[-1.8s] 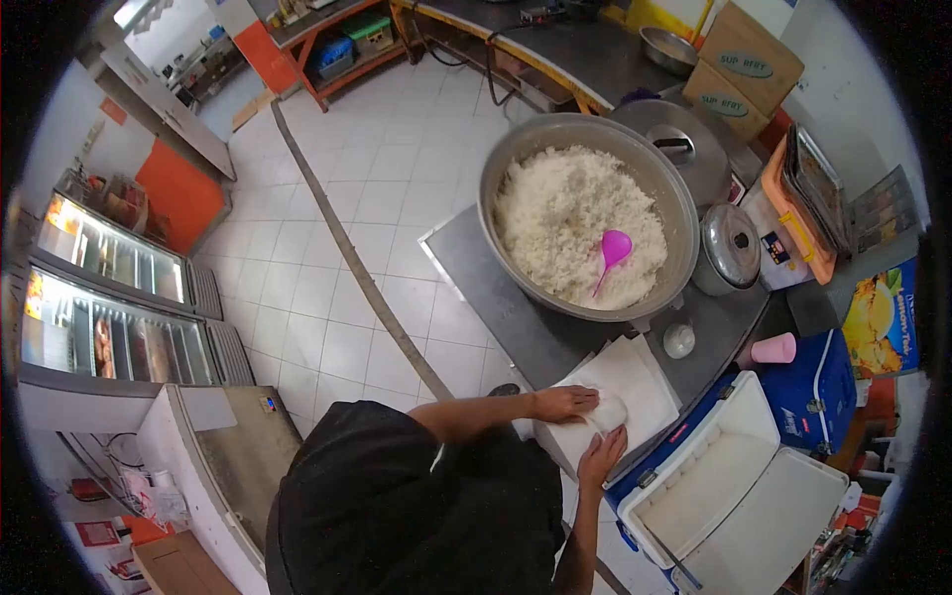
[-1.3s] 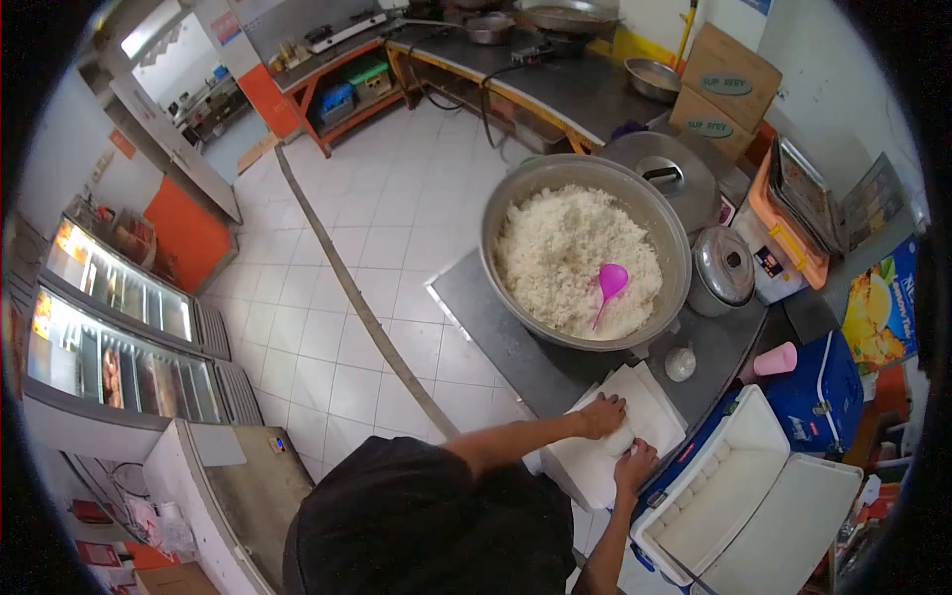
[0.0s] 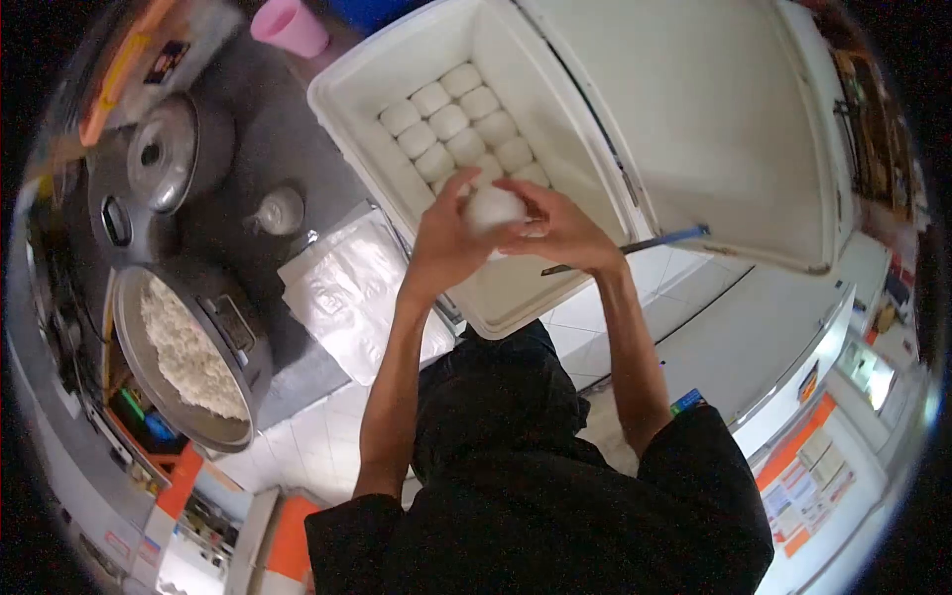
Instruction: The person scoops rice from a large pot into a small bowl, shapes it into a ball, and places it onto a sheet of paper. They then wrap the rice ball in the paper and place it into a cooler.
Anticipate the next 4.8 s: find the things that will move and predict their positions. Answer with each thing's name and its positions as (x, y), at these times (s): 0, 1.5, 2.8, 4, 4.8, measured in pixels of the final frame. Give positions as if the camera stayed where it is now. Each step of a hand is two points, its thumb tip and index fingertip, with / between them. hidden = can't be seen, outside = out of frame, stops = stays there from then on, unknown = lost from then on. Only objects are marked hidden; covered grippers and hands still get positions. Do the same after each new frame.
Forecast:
pink plastic rice scoop: (204, 323) (204, 323) (182, 293) (151, 397) (193, 270)
small white bowl: (280, 211) (221, 482) (187, 459) (170, 395) (174, 416)
left hand: (510, 222)/(468, 168) (193, 485)/(202, 457) (184, 475)/(177, 454) (157, 395)/(154, 382) (160, 424)/(159, 408)
right hand: (510, 236)/(500, 183) (324, 268)/(326, 251) (178, 310)/(181, 302) (158, 436)/(145, 420) (191, 296)/(193, 285)

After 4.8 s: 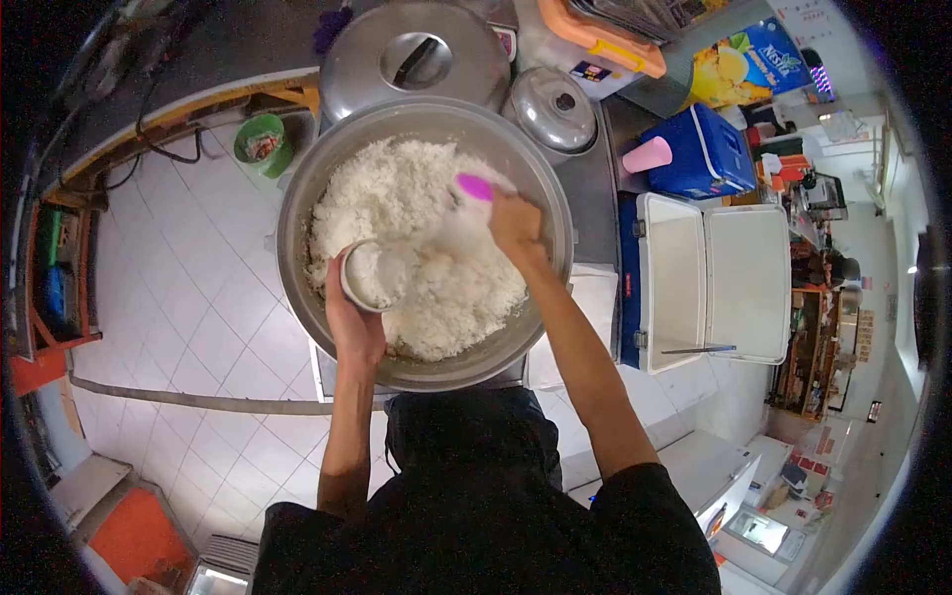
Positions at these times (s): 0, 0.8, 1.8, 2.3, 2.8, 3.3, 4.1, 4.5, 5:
pink plastic rice scoop: (476, 187) (435, 219) (429, 243) (408, 254) (461, 229) (490, 253) (471, 241) (446, 197) (451, 151)
small white bowl: (375, 275) (351, 282) (396, 260) (394, 267) (369, 287) (631, 348) (473, 335) (342, 327) (332, 336)
left hand: (332, 261)/(359, 244) (315, 273)/(333, 253) (374, 237)/(399, 223) (368, 244)/(390, 229) (343, 286)/(361, 254) (571, 368)/(571, 362) (421, 327)/(456, 292) (324, 326)/(318, 307) (343, 357)/(307, 337)
right hand: (497, 205)/(503, 201) (453, 226)/(448, 215) (454, 288)/(450, 275) (423, 303)/(427, 302) (493, 262)/(489, 250) (651, 338)/(626, 329) (499, 258)/(501, 246) (466, 215)/(467, 219) (475, 157)/(470, 144)

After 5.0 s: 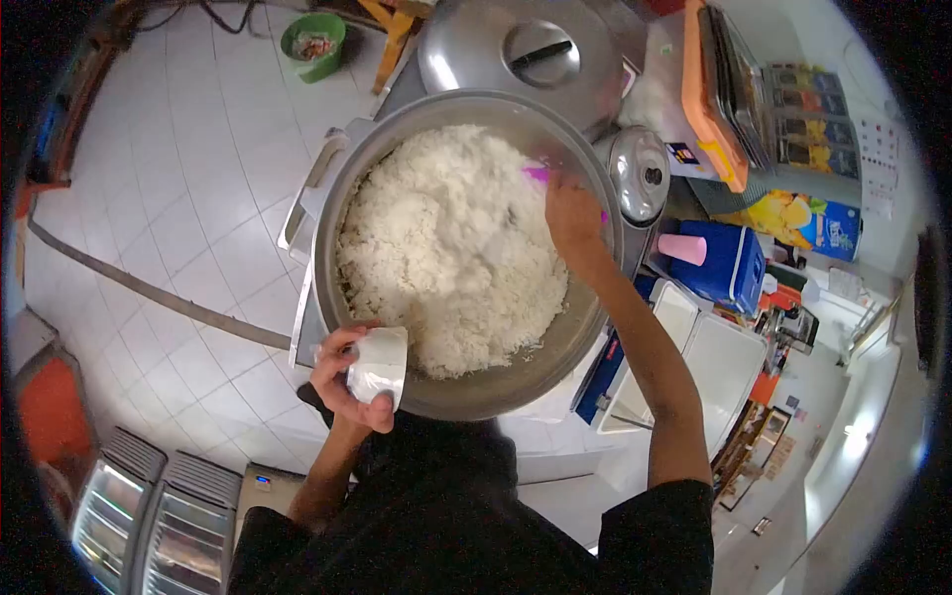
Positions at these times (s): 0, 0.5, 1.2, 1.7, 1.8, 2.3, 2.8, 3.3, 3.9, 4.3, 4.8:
pink plastic rice scoop: (538, 174) (519, 177) (499, 294) (483, 303) (484, 306) (521, 315) (481, 316) (468, 301) (524, 280) (509, 262) (509, 262)
small white bowl: (378, 366) (383, 364) (388, 374) (483, 314) (478, 324) (502, 328) (489, 338) (473, 330) (443, 306) (616, 386) (604, 282)
left hand: (388, 396)/(344, 353) (389, 401)/(350, 358) (387, 387)/(377, 347) (469, 280)/(508, 288) (464, 295)/(499, 298) (489, 308)/(525, 303) (480, 317)/(506, 311) (471, 296)/(495, 298) (411, 301)/(445, 270) (531, 396)/(519, 385) (516, 423)/(527, 407)
right hand: (559, 193)/(561, 178) (539, 191)/(531, 178) (506, 314)/(496, 297) (510, 381)/(523, 346) (527, 379)/(541, 341) (526, 401)/(540, 364) (510, 394)/(512, 354) (514, 381)/(508, 344) (518, 337)/(552, 307) (587, 415)/(670, 364) (587, 292)/(629, 277)

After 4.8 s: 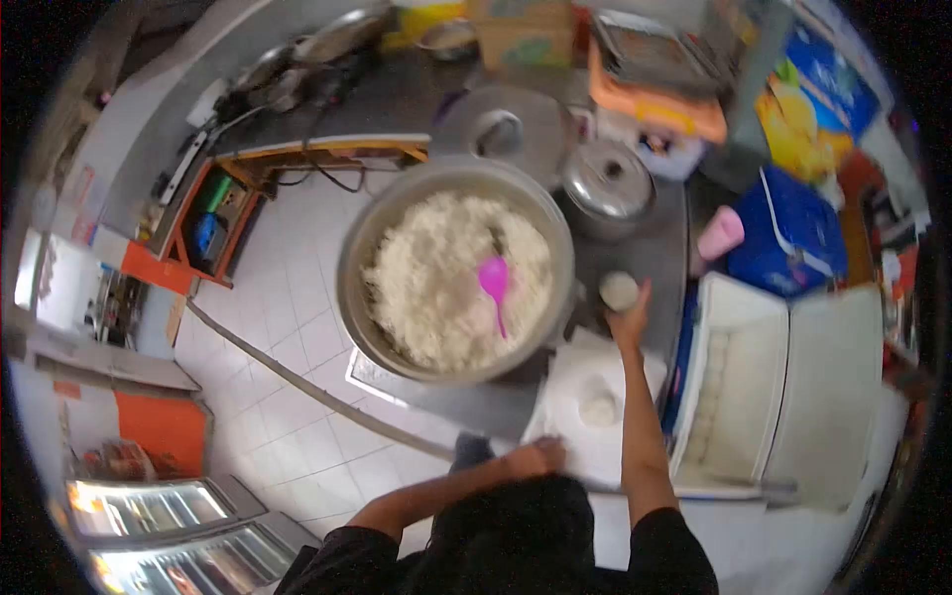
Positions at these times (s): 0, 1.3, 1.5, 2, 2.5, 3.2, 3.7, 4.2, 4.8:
white wrapping paper sheet: (592, 411) (610, 411) (609, 404) (606, 402) (607, 395) (605, 393) (604, 390) (602, 392) (601, 405)
left hand: (550, 470)/(566, 453) (565, 451)/(568, 440) (556, 426)/(552, 419) (588, 439)/(599, 419) (595, 440)/(601, 409) (595, 442)/(604, 411) (594, 444)/(603, 412) (598, 443)/(611, 410) (596, 435)/(603, 411)
right hand: (598, 305)/(645, 278) (599, 467)/(601, 459) (626, 442)/(624, 441) (643, 421)/(641, 426) (643, 404)/(652, 404) (641, 417)/(646, 417) (638, 423)/(639, 439) (646, 365)/(657, 347) (607, 428)/(604, 416)

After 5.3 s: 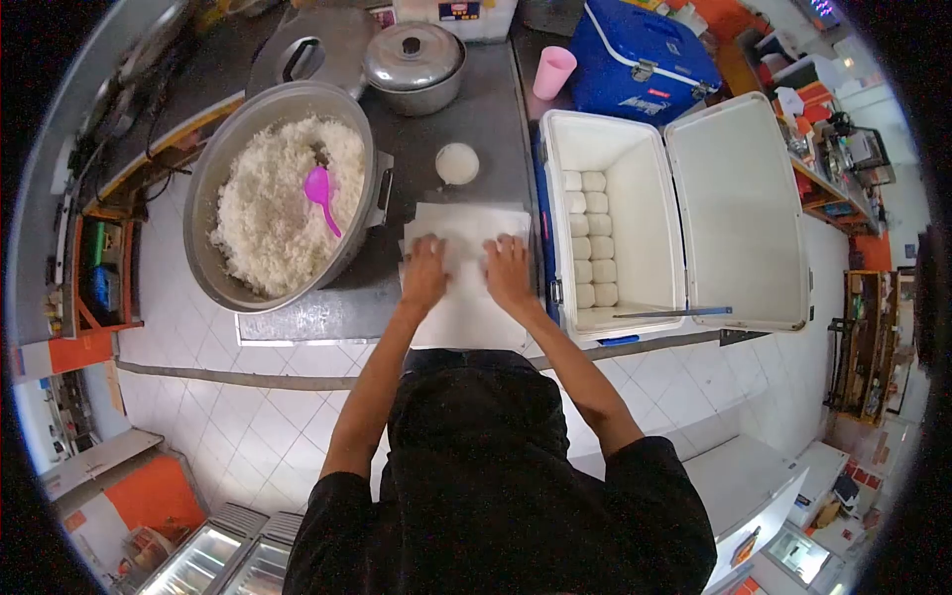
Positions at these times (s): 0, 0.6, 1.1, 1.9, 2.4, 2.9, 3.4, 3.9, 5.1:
small white bowl: (457, 164) (457, 164) (457, 164) (457, 164) (457, 164) (457, 164) (457, 164) (457, 164) (475, 256)
rice ball: (466, 272) (467, 281) (468, 279) (492, 261) (572, 230) (590, 187) (597, 180) stops
white wrapping paper sheet: (466, 272) (466, 280) (467, 279) (492, 261) (574, 229) (590, 187) (597, 180) stops
left hand: (446, 267)/(444, 255) (441, 285)/(443, 255) (443, 285)/(443, 267) (472, 257)/(478, 228) (569, 230)/(559, 212) (459, 228)/(452, 223) (440, 190)/(433, 183) (471, 292)/(474, 270) (453, 334)/(448, 307)
right hand: (492, 256)/(494, 248) (497, 274)/(494, 270) (491, 279)/(490, 271) (478, 267)/(478, 248) (585, 237)/(569, 228) (586, 192)/(590, 193) (625, 195)/(621, 194) (488, 257)/(485, 252) (496, 238)/(480, 235)

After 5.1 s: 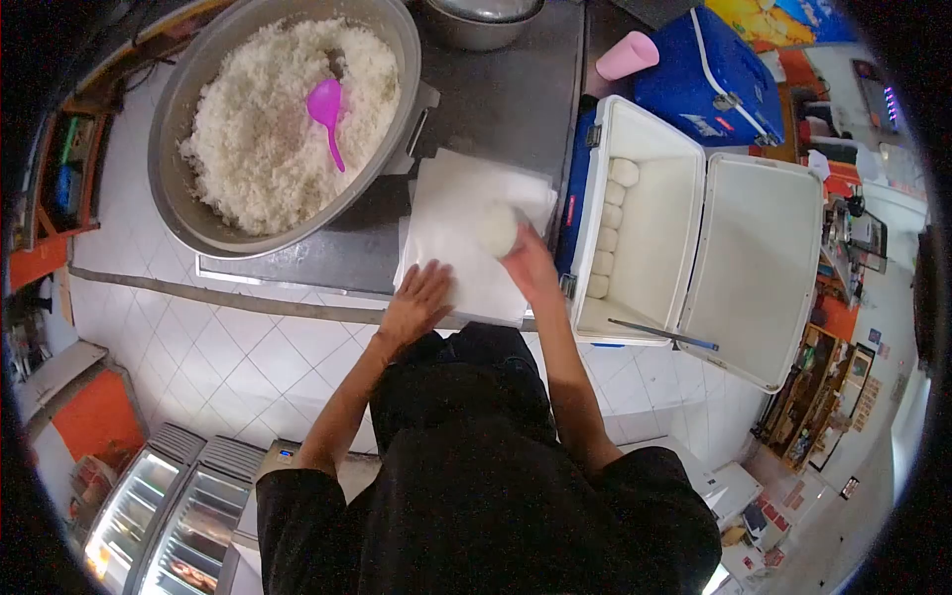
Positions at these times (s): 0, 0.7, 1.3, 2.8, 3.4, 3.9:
small white bowl: (498, 231) (528, 146) (534, 102) stops
left hand: (449, 306)/(451, 276) (419, 311)/(432, 296) (419, 307)/(428, 297) (434, 291)/(444, 279) (430, 287)/(438, 272) (441, 250)/(436, 240)
right hand: (530, 220)/(507, 207) (518, 158)/(553, 149) (492, 311)/(495, 297) (486, 303)/(487, 298) (496, 303)/(502, 296) (517, 262)/(523, 256)

